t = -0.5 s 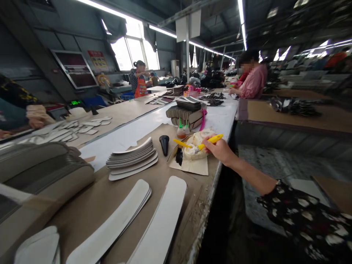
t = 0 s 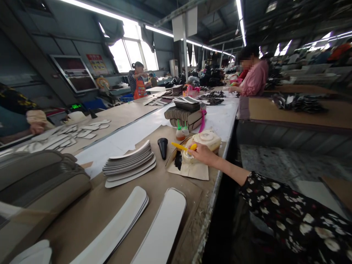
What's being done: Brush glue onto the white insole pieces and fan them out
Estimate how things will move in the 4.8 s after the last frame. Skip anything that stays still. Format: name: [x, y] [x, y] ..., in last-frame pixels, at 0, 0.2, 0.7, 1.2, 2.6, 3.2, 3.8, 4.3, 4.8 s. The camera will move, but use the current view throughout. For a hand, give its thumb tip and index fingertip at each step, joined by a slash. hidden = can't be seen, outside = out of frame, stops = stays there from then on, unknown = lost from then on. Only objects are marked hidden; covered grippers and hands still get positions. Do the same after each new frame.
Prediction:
yellow glue brush: [193, 148] [192, 152] [166, 231] outside [181, 212] outside outside outside outside
right hand: [189, 151]/[189, 151] [189, 154]/[189, 154] [164, 223]/[164, 228] outside [176, 216]/[172, 216] outside outside outside outside

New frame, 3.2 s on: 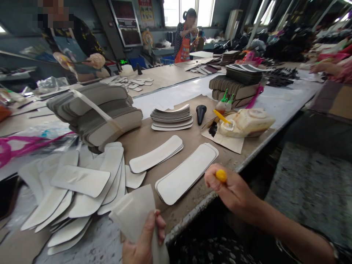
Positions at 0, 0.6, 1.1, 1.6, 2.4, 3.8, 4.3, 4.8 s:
yellow glue brush: [221, 177] [198, 199] [195, 173] [169, 179] [199, 172] [205, 152] [220, 142] [221, 155]
bundle of thin white strips: [137, 216] [169, 227] [143, 206] [146, 200] [147, 198] hidden hidden [129, 211]
white curved insole piece: [187, 173] [187, 173] [187, 173] [187, 173] [187, 173] [187, 173] [180, 176] [181, 185]
thin white fabric strip: hidden [182, 206] [199, 188] [185, 182] [185, 182] [182, 177] [180, 178] [181, 186]
left hand: [156, 209]/[157, 212] [190, 223]/[192, 226] [163, 197]/[160, 201] [162, 194]/[161, 198] [164, 193]/[161, 204] unknown
right hand: [209, 178]/[210, 187] [184, 197]/[189, 205] [185, 180]/[194, 185] [165, 185]/[168, 184] [195, 175]/[198, 174] [202, 153]/[204, 152] [211, 140]/[215, 146] [209, 161]/[214, 164]

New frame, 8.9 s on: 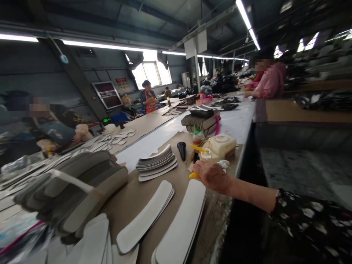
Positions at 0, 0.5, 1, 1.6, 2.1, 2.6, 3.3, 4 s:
yellow glue brush: [198, 175] [205, 167] [214, 178] [176, 228] [187, 212] [200, 192] [180, 232] [170, 262]
right hand: [194, 172]/[193, 172] [200, 168]/[198, 168] [210, 162]/[208, 175] [172, 217]/[176, 221] [182, 209]/[185, 212] [196, 193]/[195, 195] [175, 228]/[178, 231] outside

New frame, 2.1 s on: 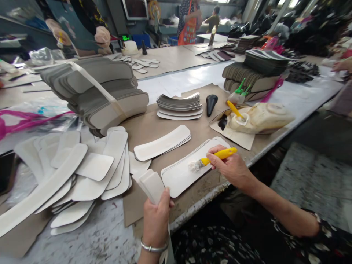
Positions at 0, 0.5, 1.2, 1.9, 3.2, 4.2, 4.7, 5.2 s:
yellow glue brush: [212, 158] [237, 149] [202, 170] [195, 188] [207, 175] [177, 170] [175, 174] [205, 158]
bundle of thin white strips: [153, 188] [153, 188] [156, 189] [152, 211] [173, 198] [154, 187] [156, 182] [153, 188]
thin white fabric strip: hidden hidden hidden hidden [187, 182] [190, 179] [195, 172] [197, 171]
left hand: [170, 188]/[170, 204] [171, 188]/[171, 205] [170, 188]/[170, 199] [173, 204]/[177, 206] [194, 201]/[196, 203] [170, 187]/[168, 195] [170, 179]/[171, 186] [169, 184]/[166, 196]
right hand: [208, 154]/[208, 158] [231, 148]/[227, 149] [199, 166]/[198, 168] [179, 197]/[184, 200] [192, 181]/[194, 184] [176, 178]/[181, 179] [178, 176]/[177, 176] unknown

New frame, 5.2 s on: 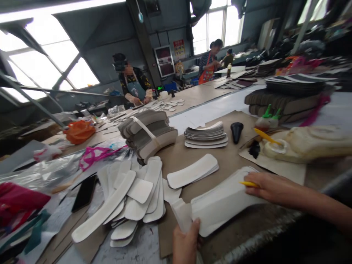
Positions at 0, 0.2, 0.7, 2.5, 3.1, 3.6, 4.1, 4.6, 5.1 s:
yellow glue brush: [235, 190] [249, 183] [247, 184] [258, 170] [267, 173] [275, 182] [285, 191] [282, 207] [283, 211]
bundle of thin white strips: [184, 218] [182, 217] [184, 216] [185, 217] [184, 218] [177, 223] [180, 227] [171, 237] [168, 243]
white curved insole piece: [225, 199] [225, 199] [225, 199] [225, 199] [229, 199] [229, 206] [233, 210] [226, 221] [225, 225]
thin white fabric strip: [227, 205] [223, 204] [223, 203] [226, 203] [226, 204] [224, 209] [231, 212] [229, 219] [228, 222]
left hand: [198, 215]/[197, 230] [198, 216]/[197, 232] [202, 217]/[198, 228] [201, 217]/[199, 230] [202, 217]/[197, 227] [195, 222]/[193, 235] [199, 226]/[193, 240] [190, 236]/[186, 239] [186, 239]/[176, 223]

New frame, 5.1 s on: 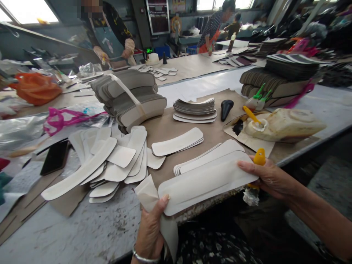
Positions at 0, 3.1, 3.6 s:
yellow glue brush: [256, 173] [284, 113] [281, 119]
right hand: [238, 165]/[239, 167] [273, 109]/[270, 115] [276, 121]/[269, 122]

